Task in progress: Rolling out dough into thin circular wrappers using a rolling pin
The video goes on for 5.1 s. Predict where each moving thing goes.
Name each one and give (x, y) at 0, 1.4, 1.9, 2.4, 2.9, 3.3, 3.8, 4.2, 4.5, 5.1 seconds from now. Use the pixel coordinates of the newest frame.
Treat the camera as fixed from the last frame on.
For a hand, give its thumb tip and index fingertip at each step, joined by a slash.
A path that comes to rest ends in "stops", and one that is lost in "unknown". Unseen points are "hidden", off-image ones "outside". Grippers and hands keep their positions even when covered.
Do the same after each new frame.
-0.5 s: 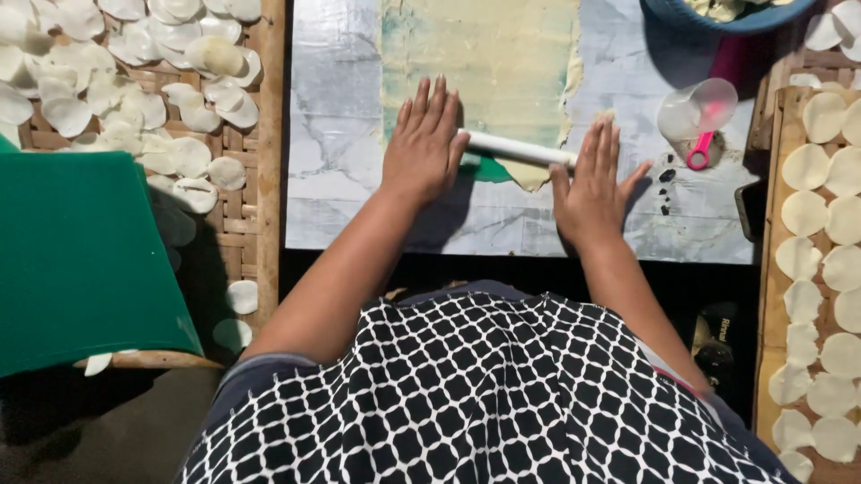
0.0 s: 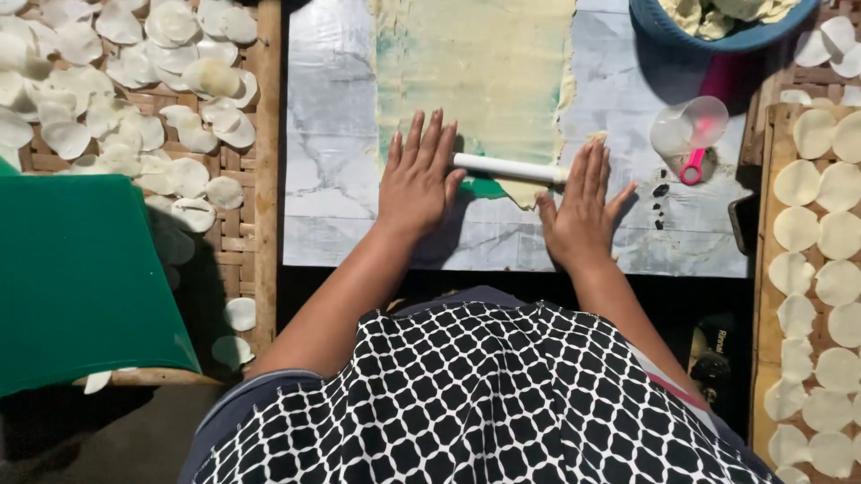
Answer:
white rolling pin: (495, 167) (445, 105) (440, 107) (433, 103) (422, 92) (404, 102) (414, 120) (428, 131) (446, 153) (444, 158)
small piece of dough: hidden hidden hidden outside (610, 15) (559, 75) (469, 157) (473, 151) stops
left hand: (462, 171)/(452, 123) (390, 134)/(391, 120) (386, 139)/(387, 119) (382, 139)/(380, 118) (372, 139)/(364, 121) (352, 155)/(345, 137) (362, 162)/(354, 145) (368, 161)/(360, 143) (397, 164)/(395, 149) (409, 155)/(396, 110)
right hand: (539, 190)/(586, 147) outside outside outside outside (564, 87)/(572, 64) (486, 164)/(472, 135) (543, 157)/(524, 144) (508, 129)/(511, 116) (498, 154)/(527, 113)

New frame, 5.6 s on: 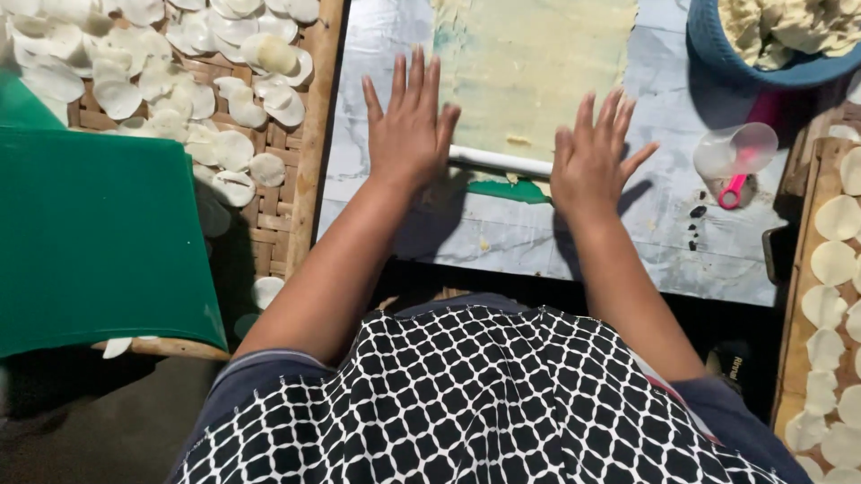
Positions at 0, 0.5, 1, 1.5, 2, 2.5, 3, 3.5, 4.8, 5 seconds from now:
white rolling pin: (495, 161) (497, 168) (483, 218) (504, 145) (509, 106) (505, 153) (502, 198) (499, 122) (491, 51) (485, 47)
left hand: (456, 107)/(436, 60) (467, 112)/(441, 63) (433, 210)/(435, 182) (482, 151)/(478, 113) (504, 31)/outside (490, 133)/(466, 85) (451, 188)/(461, 178) (459, 127)/(440, 88) outside outside
right hand: (557, 130)/(584, 96) (544, 124)/(577, 83) (520, 230)/(530, 204) (565, 178)/(562, 150) (557, 50)/(596, 1) (540, 150)/(568, 105) (555, 226)/(559, 204) (538, 144)/(555, 102) (529, 76)/(529, 47) (525, 63)/(526, 36)

